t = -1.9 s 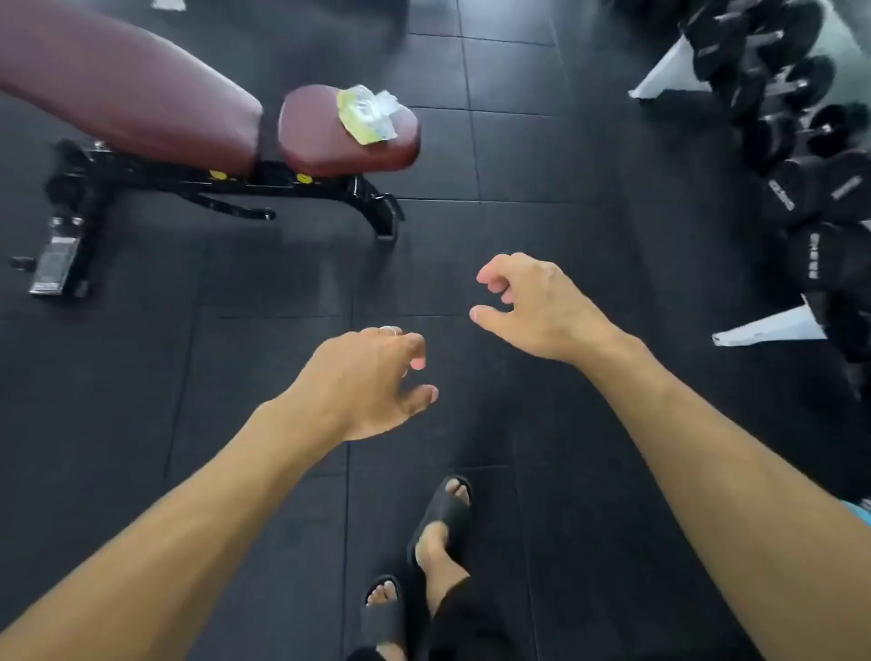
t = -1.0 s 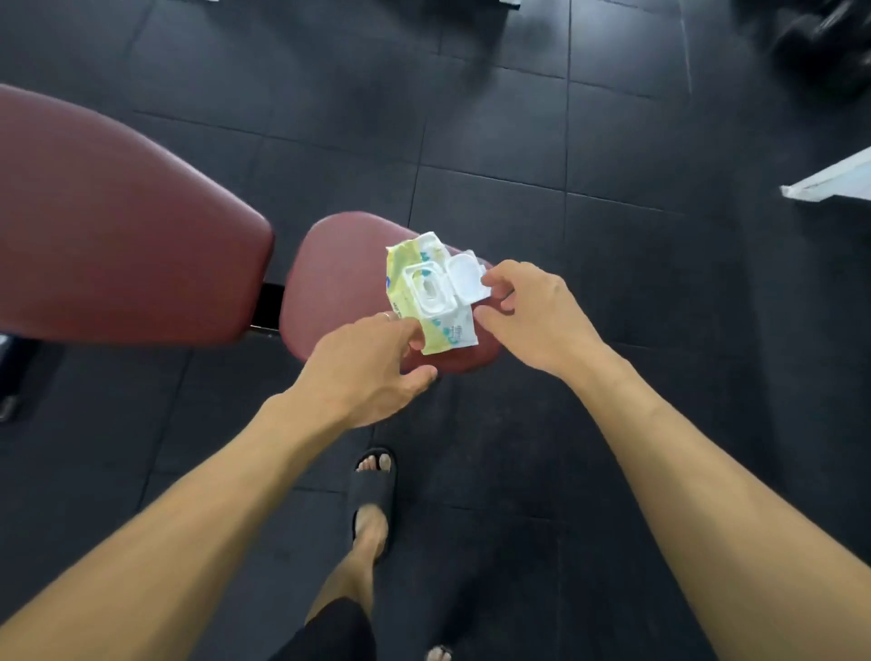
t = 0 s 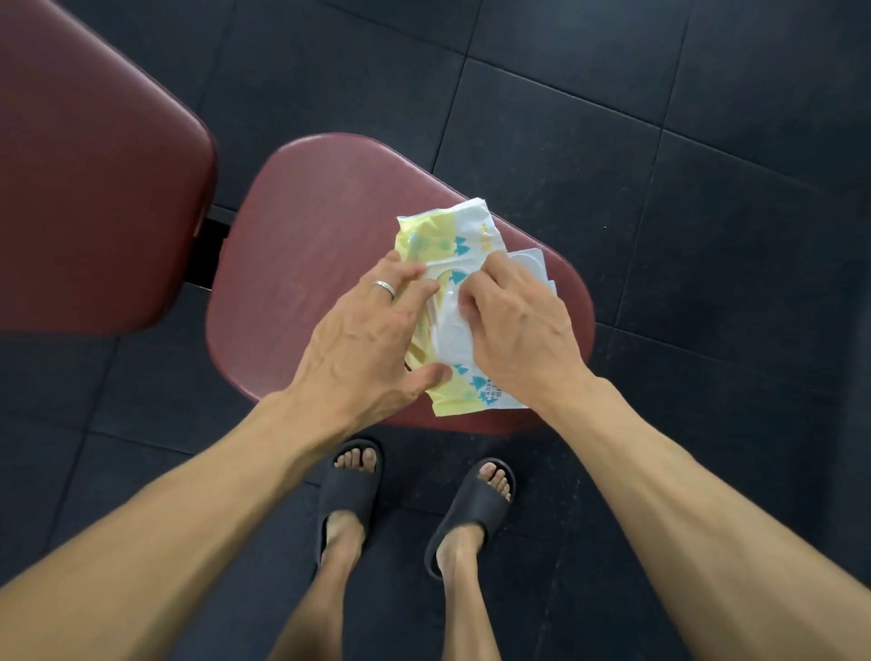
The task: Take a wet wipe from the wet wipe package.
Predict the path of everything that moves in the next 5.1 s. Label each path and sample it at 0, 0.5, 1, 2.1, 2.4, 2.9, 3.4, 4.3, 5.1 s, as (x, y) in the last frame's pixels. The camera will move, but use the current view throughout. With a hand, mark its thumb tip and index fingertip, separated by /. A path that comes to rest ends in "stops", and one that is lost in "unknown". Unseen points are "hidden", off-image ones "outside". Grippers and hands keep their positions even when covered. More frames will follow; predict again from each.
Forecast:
yellow and white wet wipe package: (453, 305) (464, 306) (456, 304) (478, 293) (481, 293) (493, 318) (493, 318) hidden hidden
white wet wipe: hidden hidden hidden (488, 234) (488, 232) (570, 225) outside hidden hidden
left hand: (449, 368)/(432, 275) (458, 347)/(426, 289) (400, 320)/(434, 266) (456, 334)/(439, 243) (453, 329)/(439, 243) (568, 254)/(554, 181) (864, 485)/outside unknown
right hand: (471, 298)/(475, 308) (488, 296)/(475, 299) (490, 287)/(482, 300) (507, 174)/(502, 194) (512, 206)/(495, 205) (611, 152)/(551, 198) outside unknown

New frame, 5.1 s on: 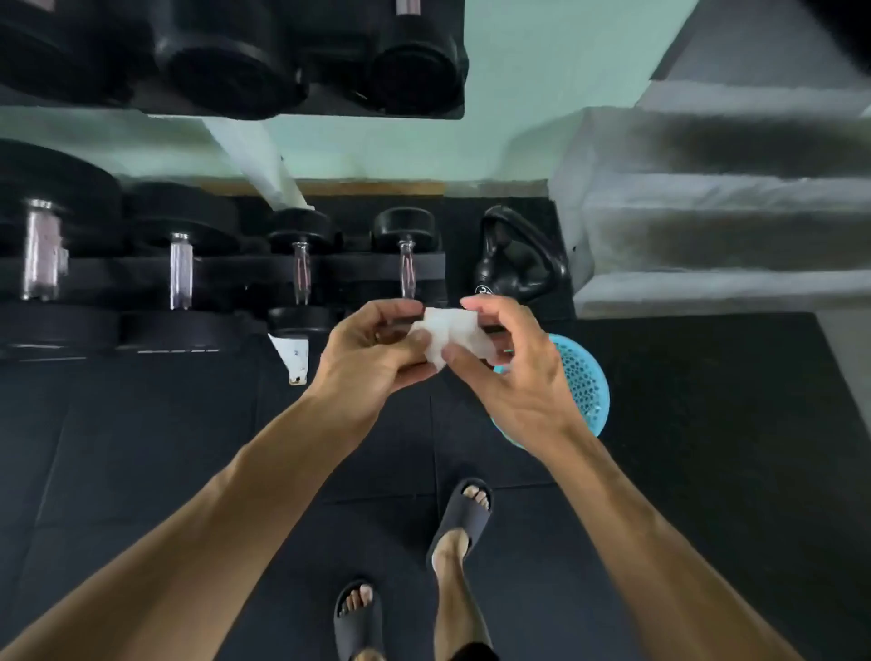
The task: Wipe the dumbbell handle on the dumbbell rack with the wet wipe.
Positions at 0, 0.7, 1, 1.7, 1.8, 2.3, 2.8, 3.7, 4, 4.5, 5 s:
white wet wipe: (452, 335) (474, 31) (465, 7) outside (421, 13) outside outside (426, 35) (423, 32) outside outside
left hand: (427, 336)/(423, 311) (445, 52)/(442, 42) (440, 16)/(394, 10) (446, 9)/(400, 23) (446, 10)/(401, 23) (446, 12)/(400, 30) (446, 23)/(391, 23) (444, 15)/(392, 28) outside/(388, 26) (436, 3)/(382, 34) (414, 1)/(373, 37)
right hand: (448, 346)/(455, 309) (472, 26)/(478, 9) (469, 4)/outside outside (418, 6)/(418, 1) outside outside (427, 37)/(415, 19) (420, 36)/(414, 23) outside (410, 46)/(395, 30)

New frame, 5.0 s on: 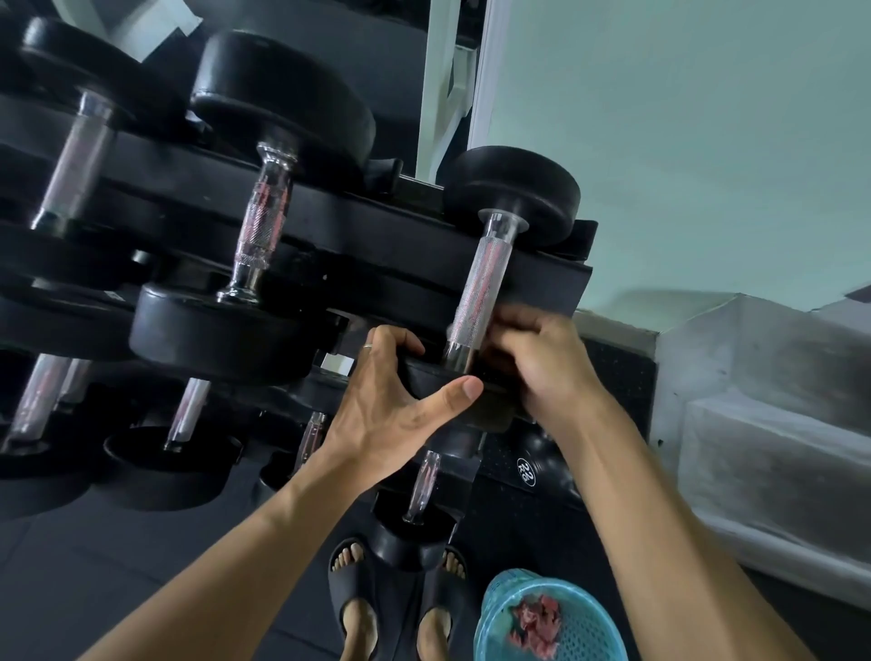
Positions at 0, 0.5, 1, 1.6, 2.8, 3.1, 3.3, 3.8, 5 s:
white wet wipe: (511, 278) (500, 302) (474, 256) (506, 341) (489, 235) (489, 247) (489, 266) (475, 304) (476, 296)
left hand: (476, 384)/(425, 348) (478, 385)/(424, 345) (478, 383)/(421, 346) (491, 394)/(431, 345) (489, 244)/(493, 240) (492, 259)/(497, 256) (482, 285)/(494, 276) (468, 310)/(479, 298) (481, 311)/(476, 290)
right hand: (485, 332)/(470, 314) (497, 319)/(482, 288) (500, 272)/(499, 240) (517, 338)/(505, 318) (486, 347)/(504, 344) (486, 350)/(492, 346) (487, 349)/(488, 344) (494, 353)/(490, 349) (499, 355)/(500, 351)

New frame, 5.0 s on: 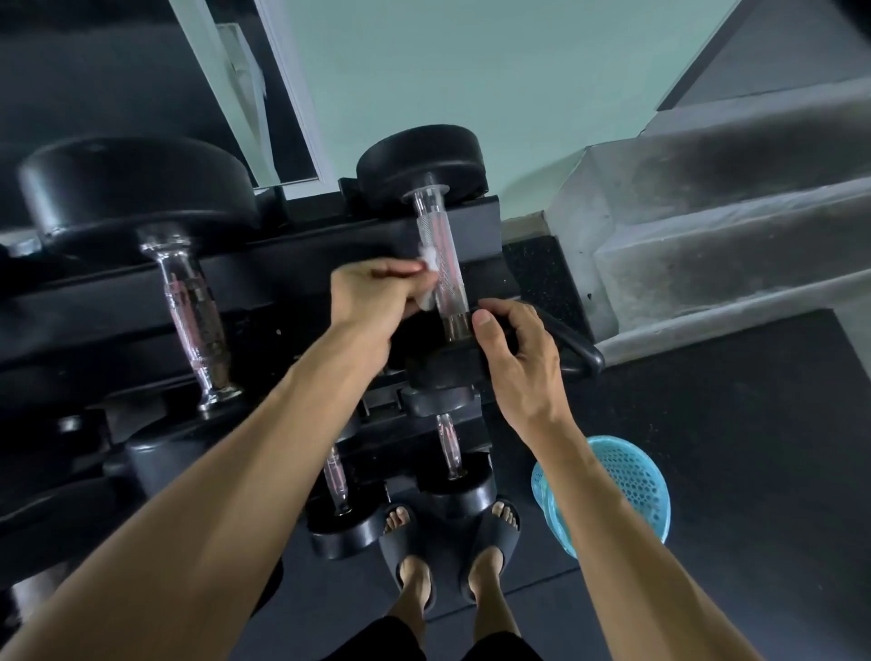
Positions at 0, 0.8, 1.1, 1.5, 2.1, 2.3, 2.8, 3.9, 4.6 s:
white wet wipe: (427, 273) (428, 232) (451, 287) (462, 314) (439, 208) (450, 229) (453, 221) (471, 292) (465, 249)
left hand: (438, 282)/(425, 268) (441, 228)/(423, 224) (456, 295)/(453, 281) (461, 326)/(460, 315) (452, 209)/(449, 198) (440, 231)/(457, 203) (438, 239)/(464, 224) (460, 304)/(476, 294) (459, 256)/(476, 251)
right hand: (484, 311)/(473, 305) (482, 311)/(477, 303) (481, 313)/(477, 303) (480, 338)/(505, 307) (471, 333)/(515, 289) (467, 333)/(511, 291) (479, 338)/(509, 290) (464, 339)/(509, 303) (472, 343)/(516, 311)

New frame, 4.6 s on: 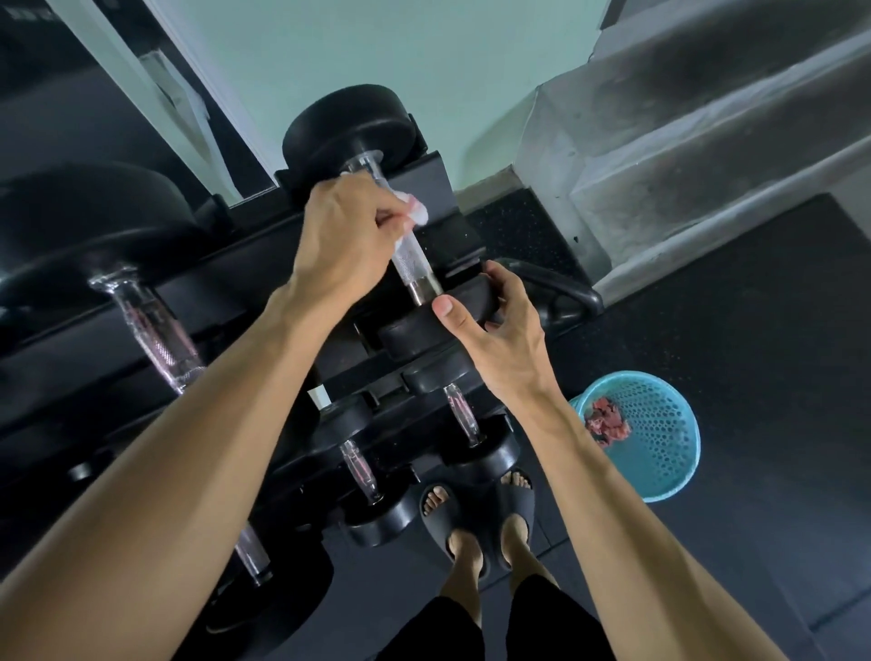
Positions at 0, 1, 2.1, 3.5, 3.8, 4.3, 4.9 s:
white wet wipe: (412, 210) (338, 342) (155, 297) (193, 349) (145, 281) (181, 317) (199, 351)
left hand: (407, 218)/(424, 209) (314, 340)/(322, 328) (149, 416)/(175, 436) (169, 425)/(173, 441) (168, 427)/(173, 443) (155, 437)/(162, 451) (140, 439)/(158, 454)
right hand: (433, 299)/(482, 261) (324, 368)/(322, 320) (149, 307)/(158, 304) (183, 351)/(193, 350) (157, 294)/(142, 287) (191, 331)/(168, 332) (213, 365)/(183, 374)

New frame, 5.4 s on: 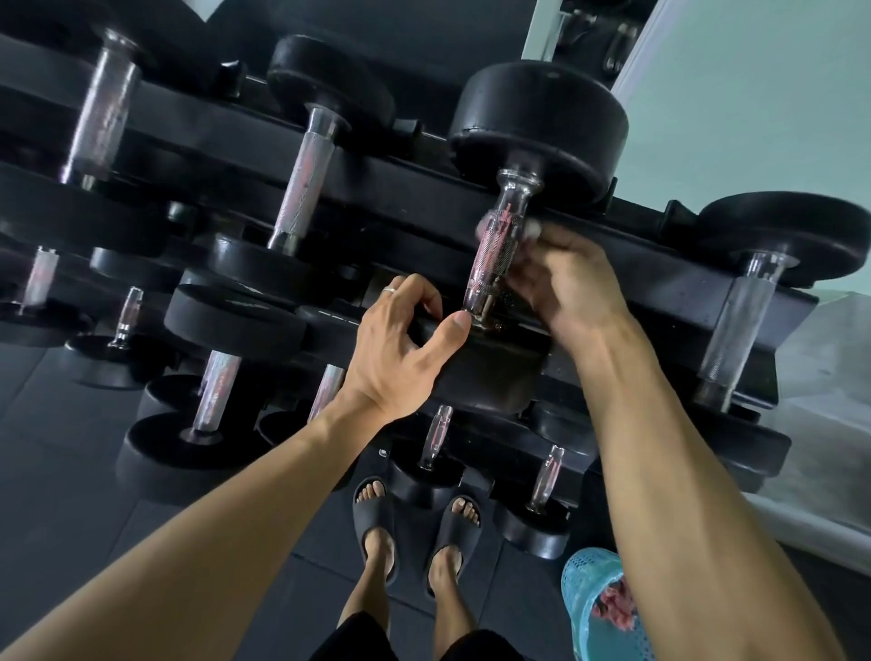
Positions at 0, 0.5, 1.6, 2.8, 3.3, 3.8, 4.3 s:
white wet wipe: (525, 230) (475, 231) (542, 283) (500, 206) (494, 219) (484, 256) (493, 234)
left hand: (460, 310)/(435, 322) (459, 309)/(433, 323) (472, 318)/(446, 324) (505, 214)/(509, 197) (500, 224)/(500, 210) (481, 272)/(489, 255) (480, 261)/(500, 233)
right hand: (513, 253)/(503, 233) (501, 257)/(480, 228) (556, 291)/(534, 271) (536, 328)/(522, 317) (539, 327)/(516, 318) stops

